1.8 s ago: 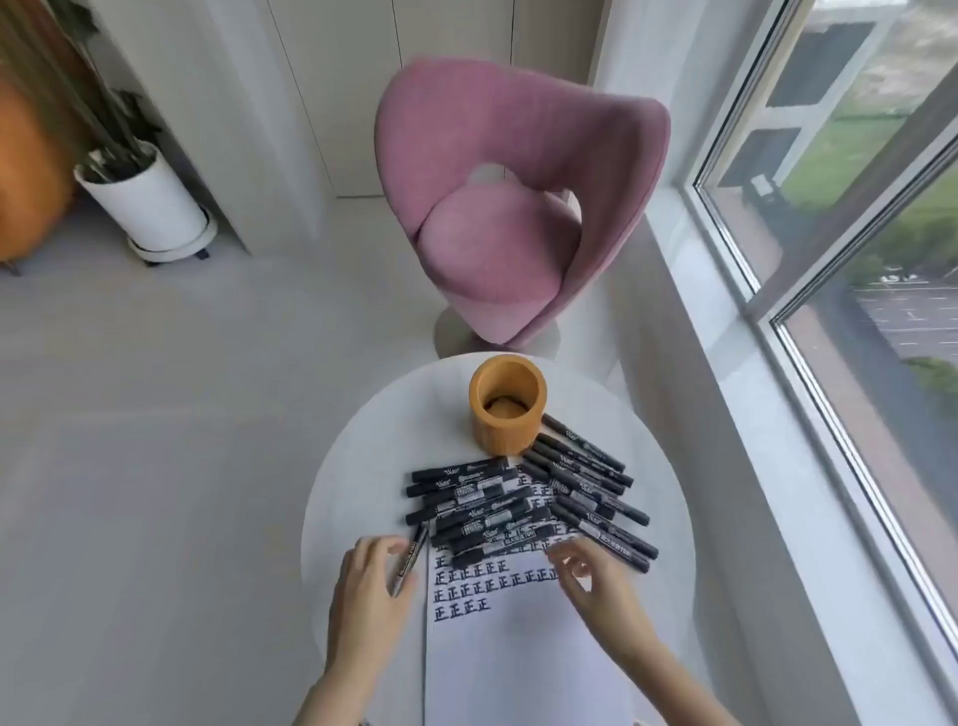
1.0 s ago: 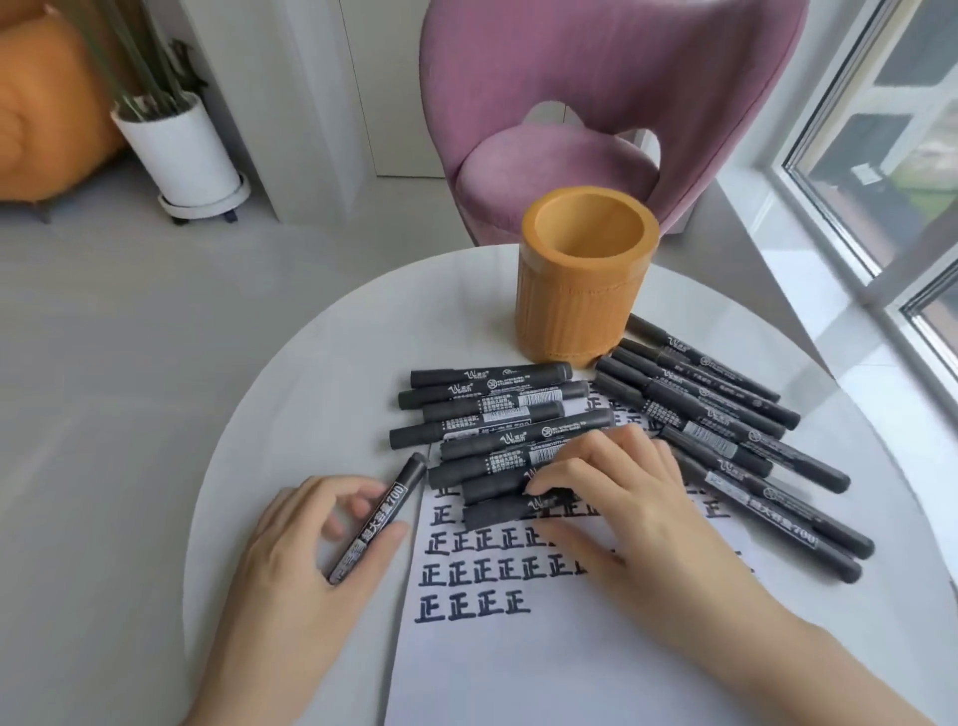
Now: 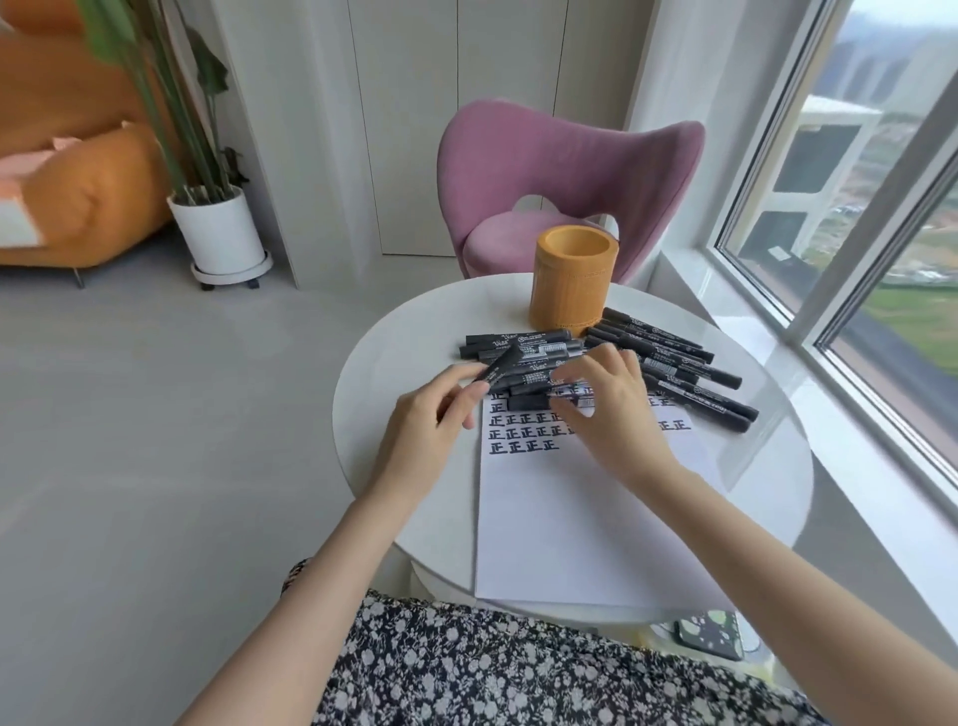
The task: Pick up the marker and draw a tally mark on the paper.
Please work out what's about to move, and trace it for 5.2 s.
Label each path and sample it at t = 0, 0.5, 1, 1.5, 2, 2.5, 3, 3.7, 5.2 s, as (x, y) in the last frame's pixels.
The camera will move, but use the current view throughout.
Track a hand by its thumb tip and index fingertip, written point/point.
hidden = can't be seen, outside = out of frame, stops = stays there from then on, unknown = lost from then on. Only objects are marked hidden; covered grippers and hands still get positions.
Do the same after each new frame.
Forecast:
black marker: (493, 370) (514, 389) (532, 397) (528, 398) (629, 404) (653, 404) stops
black marker cap: hidden (464, 415) (476, 419) (467, 419) (472, 395) hidden hidden hidden hidden
left hand: (481, 382)/(491, 373) (503, 404)/(499, 402) (506, 410)/(508, 398) (517, 414)/(505, 410) (496, 395)/(488, 386) (498, 402)/(507, 402) (503, 409)/(511, 415) stops
right hand: (555, 398)/(556, 379) (516, 380)/(525, 413) (524, 373)/(524, 404) (529, 376)/(528, 395) (576, 395)/(599, 411) (594, 384)/(628, 430) (613, 404)/(629, 426) stops

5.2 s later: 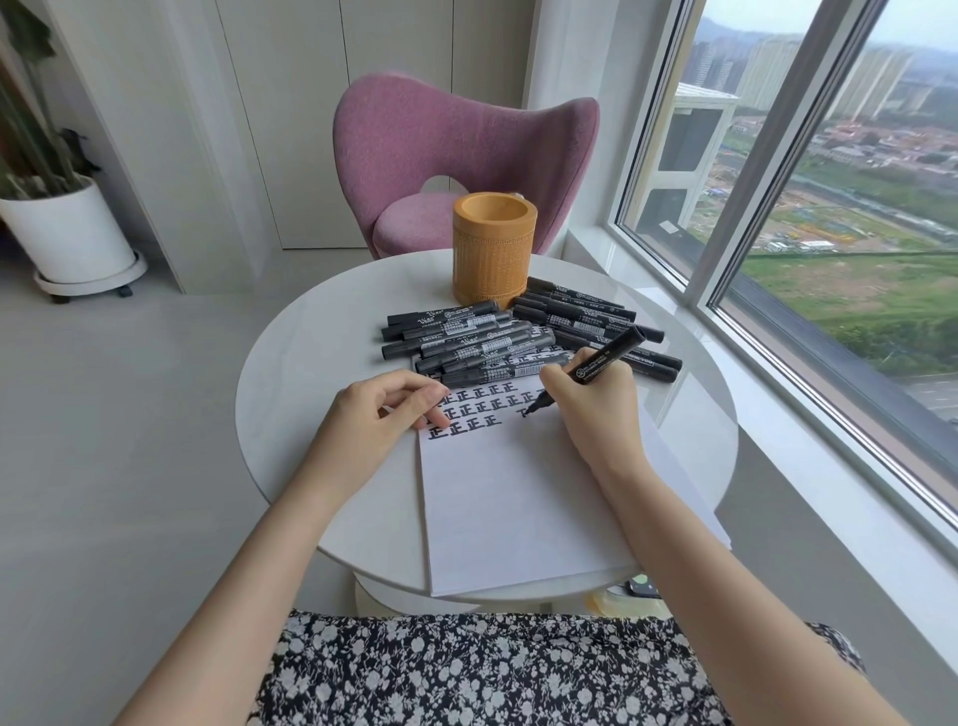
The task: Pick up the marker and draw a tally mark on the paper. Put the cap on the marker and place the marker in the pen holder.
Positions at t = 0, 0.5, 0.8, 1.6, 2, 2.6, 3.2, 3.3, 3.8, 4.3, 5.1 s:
black marker: (587, 370) (583, 370) (584, 371) (590, 370) (595, 369) (593, 355) (548, 361) (550, 362) (520, 336) (503, 322) (502, 166)
black marker cap: hidden hidden hidden hidden hidden (428, 391) (478, 388) (481, 389) (460, 363) (456, 334) hidden
left hand: (438, 388)/(449, 394) (439, 388)/(447, 394) (437, 388)/(448, 395) (437, 388)/(448, 394) (441, 391)/(449, 395) (450, 402)/(443, 382) (500, 398)/(485, 379) (505, 400)/(487, 385) (488, 361)/(475, 353) (481, 320)/(478, 324) (469, 389)/(467, 370)
right hand: (552, 372)/(571, 386) (546, 371)/(572, 388) (545, 374)/(577, 388) (552, 375)/(573, 388) (557, 374)/(574, 387) (553, 324)/(549, 347) (518, 348)/(557, 370) (518, 352)/(555, 378) (513, 301)/(529, 354) (494, 337)/(500, 321) (502, 165)/(508, 165)

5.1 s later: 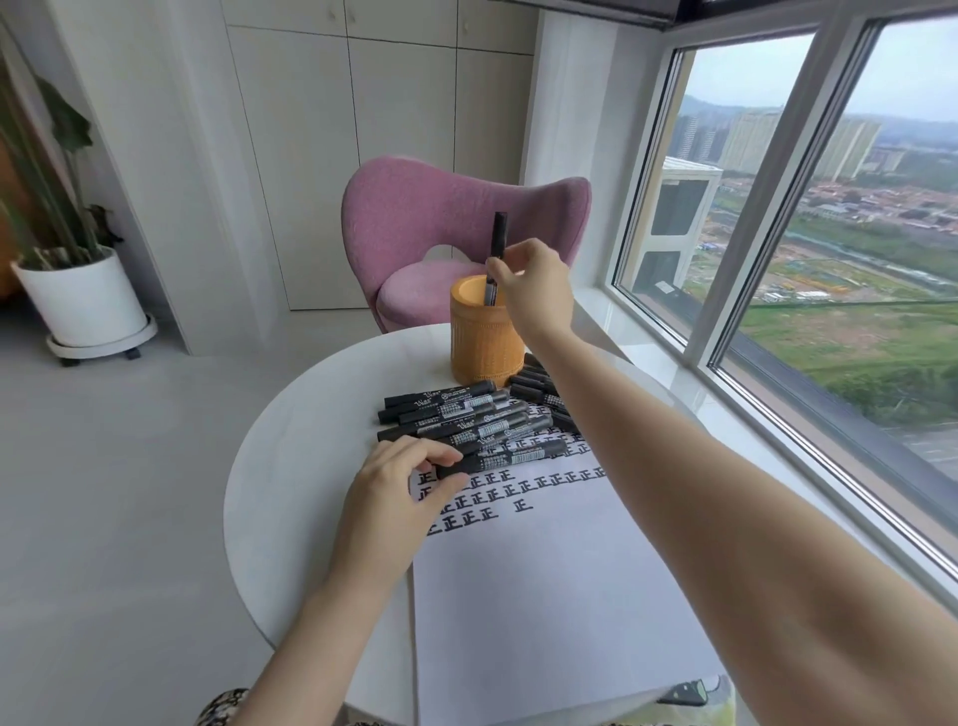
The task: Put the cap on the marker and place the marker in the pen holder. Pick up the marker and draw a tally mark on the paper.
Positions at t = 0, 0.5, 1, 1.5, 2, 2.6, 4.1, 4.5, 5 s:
black marker: (495, 260) (517, 284) (499, 289) stops
black marker: (503, 458) (503, 458) (495, 454) (515, 456) (520, 456) (604, 435) (597, 458) stops
black marker cap: (458, 467) (458, 467) (460, 460) (461, 480) (464, 485) (448, 468) (459, 486) stops
left hand: (464, 480)/(462, 460) (466, 484)/(463, 455) (449, 468)/(457, 451) (496, 493)/(491, 460) (493, 483)/(485, 477) (457, 465)/(477, 455) (479, 489)/(484, 477) stops
right hand: (497, 255)/(503, 254) (517, 292)/(527, 288) (522, 432)/(521, 449) (496, 436)/(512, 491) (485, 451)/(498, 485) (575, 423)/(551, 431) (562, 454)/(593, 478) (565, 455)/(592, 476) (562, 464)/(592, 479)

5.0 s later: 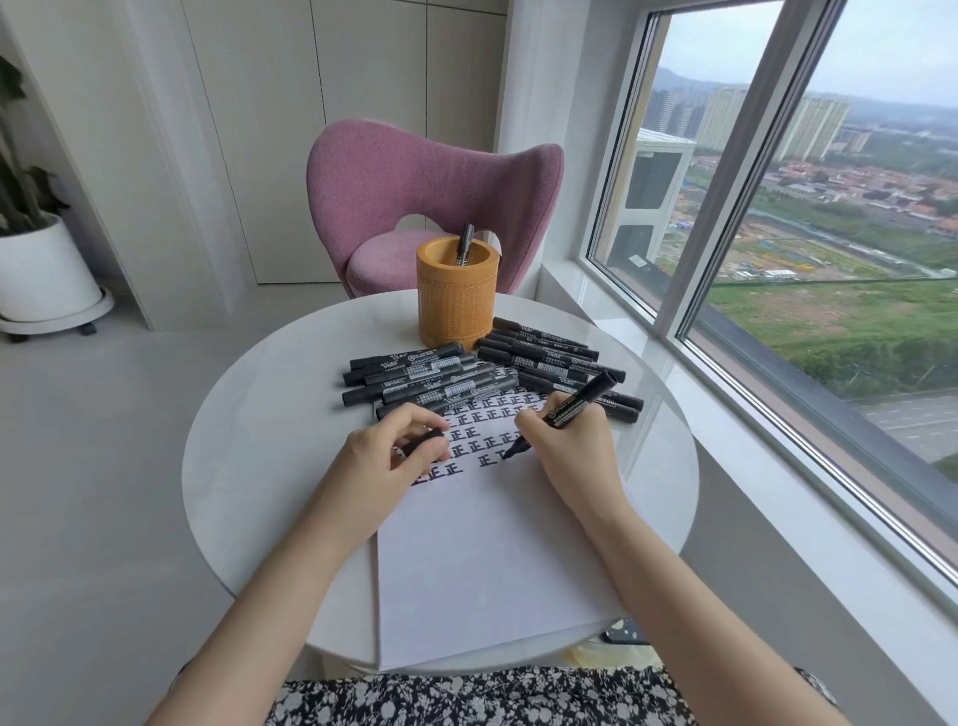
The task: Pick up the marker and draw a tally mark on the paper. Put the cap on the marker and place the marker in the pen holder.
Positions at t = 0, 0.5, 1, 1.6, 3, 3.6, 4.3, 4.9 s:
black marker: (561, 413) (561, 413) (560, 413) (561, 415) (573, 398) (489, 405) (460, 389) (484, 290)
black marker cap: (422, 442) (423, 441) (422, 441) (423, 441) (424, 431) (429, 430) (408, 412) (472, 261)
left hand: (442, 442)/(447, 433) (442, 444)/(447, 434) (441, 442)/(446, 434) (441, 442)/(446, 432) (449, 439)/(436, 419) (449, 441)/(441, 420) (429, 416)/(423, 399) (424, 400)/(429, 391)
right hand: (526, 419)/(553, 432) (529, 414)/(552, 433) (527, 413)/(550, 434) (526, 418)/(553, 434) (516, 378)/(556, 423) (453, 391)/(498, 425) (447, 374)/(464, 426) (474, 313)/(483, 310)

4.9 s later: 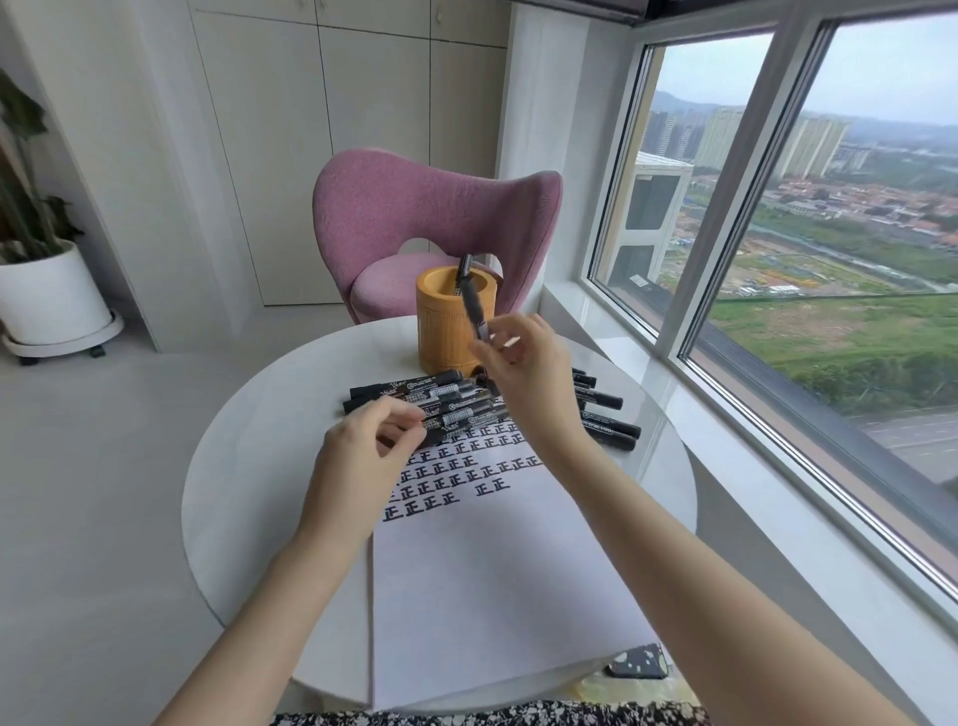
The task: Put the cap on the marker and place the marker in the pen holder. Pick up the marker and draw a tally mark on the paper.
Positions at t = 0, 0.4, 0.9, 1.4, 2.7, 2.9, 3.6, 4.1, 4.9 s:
black marker: (479, 325) (488, 232) (463, 264) (434, 283) stops
black marker: (467, 425) (462, 423) (461, 427) (453, 418) (512, 415) (517, 415) (577, 431) (574, 436) (569, 437)
black marker cap: (469, 293) (465, 273) hidden hidden hidden hidden hidden hidden hidden
black marker cap: hidden (422, 438) (425, 445) (413, 436) hidden hidden (429, 474) (433, 478) (432, 482)
left hand: (422, 430)/(427, 421) (428, 442)/(430, 421) (437, 448)/(434, 423) (423, 435)/(422, 425) (485, 432)/(483, 463) (484, 432)/(485, 464) (456, 474)/(453, 462) (459, 477)/(460, 469) (455, 482)/(460, 472)
right hand: (471, 344)/(480, 341) (485, 230)/(495, 225) (467, 274)/(471, 269) (496, 306)/(488, 304) (488, 399)/(493, 432) (491, 400)/(492, 430) (521, 415)/(555, 458) (532, 433)/(556, 463) (532, 438)/(555, 461)

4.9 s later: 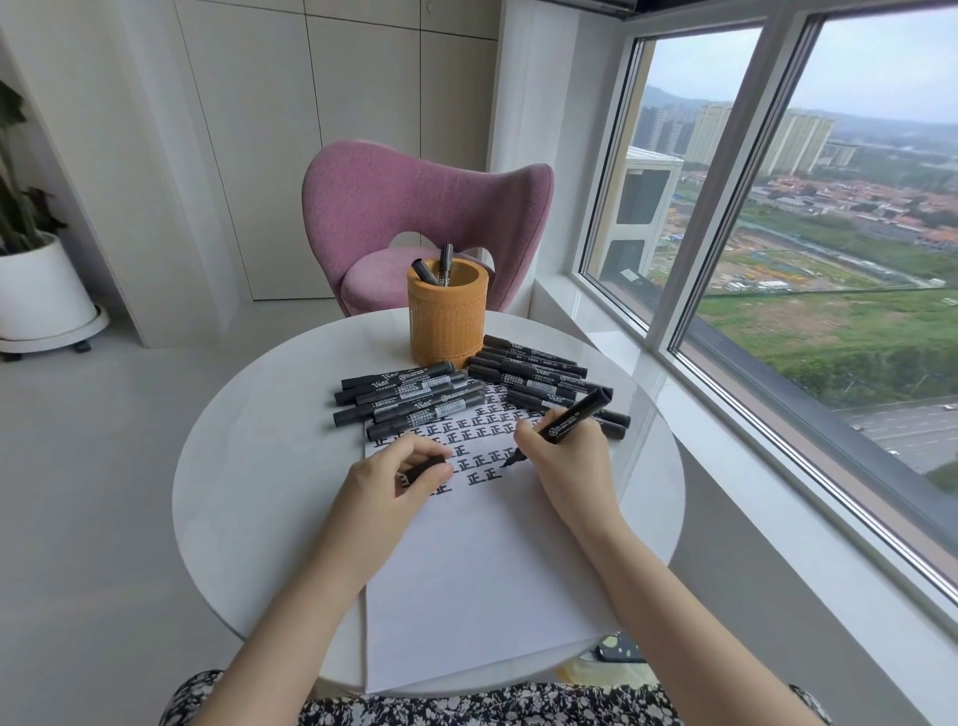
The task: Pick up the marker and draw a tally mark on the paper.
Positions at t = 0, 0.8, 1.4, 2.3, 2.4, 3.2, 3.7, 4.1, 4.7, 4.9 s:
black marker: (560, 425) (562, 426) (562, 426) (560, 427) (561, 427) (564, 426) (576, 424) (554, 409) (487, 427) (483, 428)
black marker cap: (424, 470) (424, 470) (423, 469) (422, 469) (422, 469) (423, 470) (424, 468) (425, 450) stops
left hand: (447, 470)/(451, 460) (447, 470)/(450, 460) (446, 470)/(449, 460) (446, 470)/(450, 461) (446, 470)/(450, 461) (446, 470)/(450, 461) (448, 469)/(452, 460) (448, 453)/(440, 433) (450, 465)/(433, 454) (449, 464)/(433, 457)
right hand: (523, 426)/(546, 448) (525, 431)/(547, 449) (528, 431)/(551, 446) (520, 435)/(545, 456) (521, 435)/(544, 456) (527, 434)/(546, 452) (537, 426)/(554, 443) (512, 389)/(510, 426) (459, 415)/(494, 443) (460, 421)/(493, 440)

